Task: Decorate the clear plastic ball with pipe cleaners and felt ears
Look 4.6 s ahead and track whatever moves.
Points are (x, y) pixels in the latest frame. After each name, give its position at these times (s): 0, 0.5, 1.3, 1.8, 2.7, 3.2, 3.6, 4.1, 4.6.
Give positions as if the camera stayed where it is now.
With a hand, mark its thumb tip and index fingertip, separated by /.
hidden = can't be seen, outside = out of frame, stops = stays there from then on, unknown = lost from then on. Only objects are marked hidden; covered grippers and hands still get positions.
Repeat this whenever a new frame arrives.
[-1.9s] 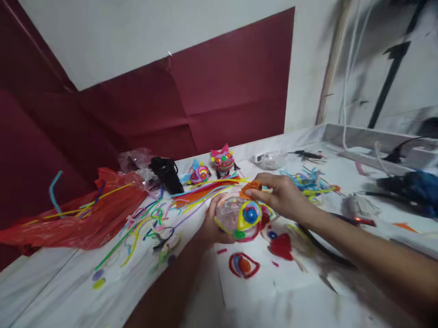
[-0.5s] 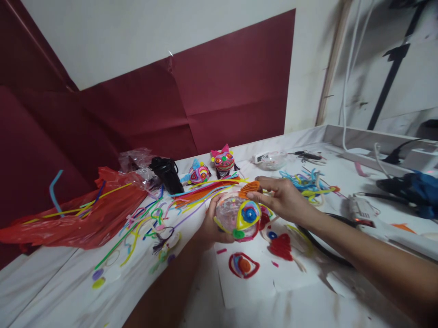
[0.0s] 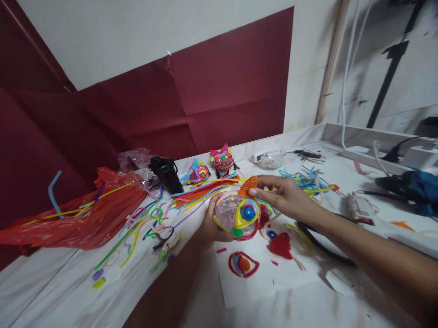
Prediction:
clear plastic ball with pipe cleaner eyes: (236, 216) (237, 215) (213, 197) (210, 194) (205, 194) (199, 194) (202, 196) (214, 202) (220, 208)
orange triangular ear: (248, 187) (248, 187) (217, 169) (213, 168) (207, 167) (200, 167) (203, 169) (218, 174) (228, 182)
orange triangular ear: hidden hidden hidden hidden hidden hidden hidden (225, 147) (205, 183)
left hand: (233, 243)/(223, 195) (231, 242)/(223, 194) (211, 215)/(198, 183) (207, 211)/(197, 183) (204, 213)/(191, 181) (199, 211)/(187, 180) (200, 213)/(188, 181) (212, 222)/(202, 186) (220, 227)/(214, 191)
right hand: (248, 190)/(253, 197) (255, 185)/(251, 189) (277, 187)/(275, 189) (298, 172)/(297, 174) (229, 205)/(227, 204) unknown

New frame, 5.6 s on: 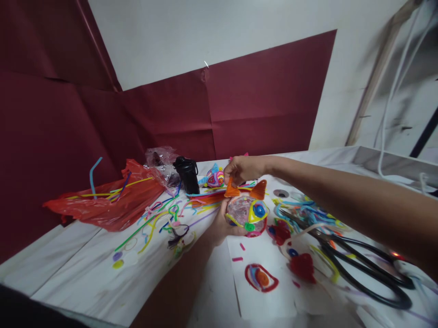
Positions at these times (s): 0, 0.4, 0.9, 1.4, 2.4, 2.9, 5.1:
orange triangular ear: (259, 190) (262, 192) (262, 192) (263, 193) (260, 190) (259, 184) (268, 194)
orange triangular ear: (231, 189) (233, 191) (230, 190) (238, 179) (263, 258) stops
white hot glue gun: hidden hidden hidden hidden hidden (406, 238) (281, 219)
left hand: (247, 234)/(240, 198) (249, 235)/(241, 200) (250, 238)/(241, 201) (251, 238)/(240, 198) (250, 232)/(237, 196) (250, 225)/(235, 192) (263, 243)/(243, 197)
right hand: (235, 186)/(230, 186) (236, 189)/(227, 190) (237, 193)/(229, 190) (239, 185)/(234, 182) (309, 224)/(299, 228) (403, 254)/(394, 262) (300, 238)/(294, 248)

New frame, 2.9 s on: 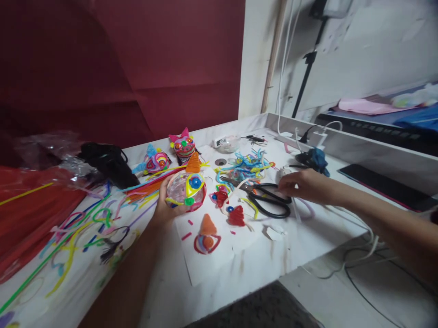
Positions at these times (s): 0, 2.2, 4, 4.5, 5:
orange triangular ear: (194, 163) (201, 171) stops
white hot glue gun: (287, 177) (209, 194) (204, 206) (207, 204) (208, 201)
left hand: (188, 207)/(173, 177) (203, 219)/(180, 180) (204, 218)/(179, 181) stops
right hand: (286, 188)/(283, 194) (223, 208)/(221, 217) (218, 219)/(209, 216) (221, 219)/(211, 216) (224, 213)/(214, 212)

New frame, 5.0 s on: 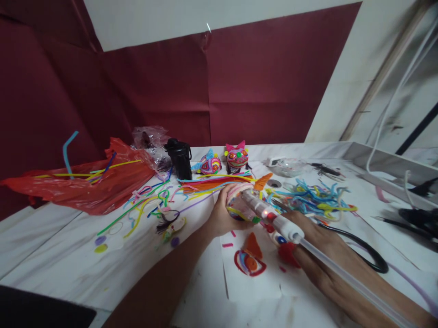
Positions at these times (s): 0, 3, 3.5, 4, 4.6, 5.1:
orange triangular ear: (262, 182) (255, 177) (259, 186) (261, 190) (262, 191) (263, 192)
orange triangular ear: (252, 246) (270, 245) (247, 175) (237, 179) (235, 185) (237, 186)
white hot glue gun: (270, 216) (372, 249) (372, 249) (372, 249) hidden hidden
left hand: (255, 228)/(236, 185) (251, 220)/(230, 180) (253, 226)/(234, 184) (255, 229)/(237, 188) (256, 232)/(238, 186) (253, 228)/(235, 180)
right hand: (291, 236)/(277, 230) (274, 244)/(272, 255) (256, 177)/(249, 179) (244, 181)/(238, 186) (242, 190)/(236, 192) (241, 188)/(236, 189)

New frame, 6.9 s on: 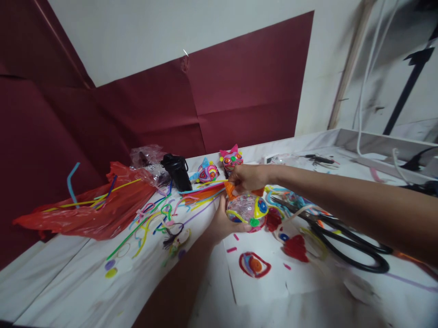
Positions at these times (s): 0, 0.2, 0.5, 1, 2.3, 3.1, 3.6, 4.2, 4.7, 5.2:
left hand: (253, 229)/(235, 190) (253, 229)/(235, 186) (253, 229)/(231, 187) (252, 227)/(235, 188) (253, 230)/(236, 192) (250, 229)/(238, 198) stops

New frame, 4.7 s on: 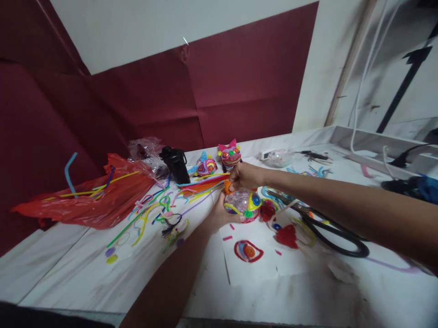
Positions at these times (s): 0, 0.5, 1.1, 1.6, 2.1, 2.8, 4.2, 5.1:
clear plastic ball with pipe cleaner eyes: (242, 204) (243, 205) (242, 204) (240, 204) (241, 203) (238, 202) (232, 199) (234, 198)
orange triangular ear: hidden (254, 189) (254, 188) (253, 189) (255, 184) (255, 183) (249, 181) (251, 180)
orange triangular ear: (227, 186) (228, 185) (228, 183) (228, 184) (225, 167) (249, 153) (290, 136) (294, 135)
left hand: (245, 220)/(235, 188) (247, 223)/(235, 187) (247, 222)/(231, 182) (244, 219)/(233, 184) (244, 219)/(231, 186) (240, 216)/(231, 186) (229, 207)/(225, 181) (232, 209)/(226, 182)
right hand: (232, 190)/(237, 189) (231, 190)/(233, 190) (231, 187)/(238, 186) (230, 185)/(236, 187) (224, 170)/(230, 171) (248, 155)/(253, 157) (291, 136)/(291, 144) (299, 135)/(295, 143)

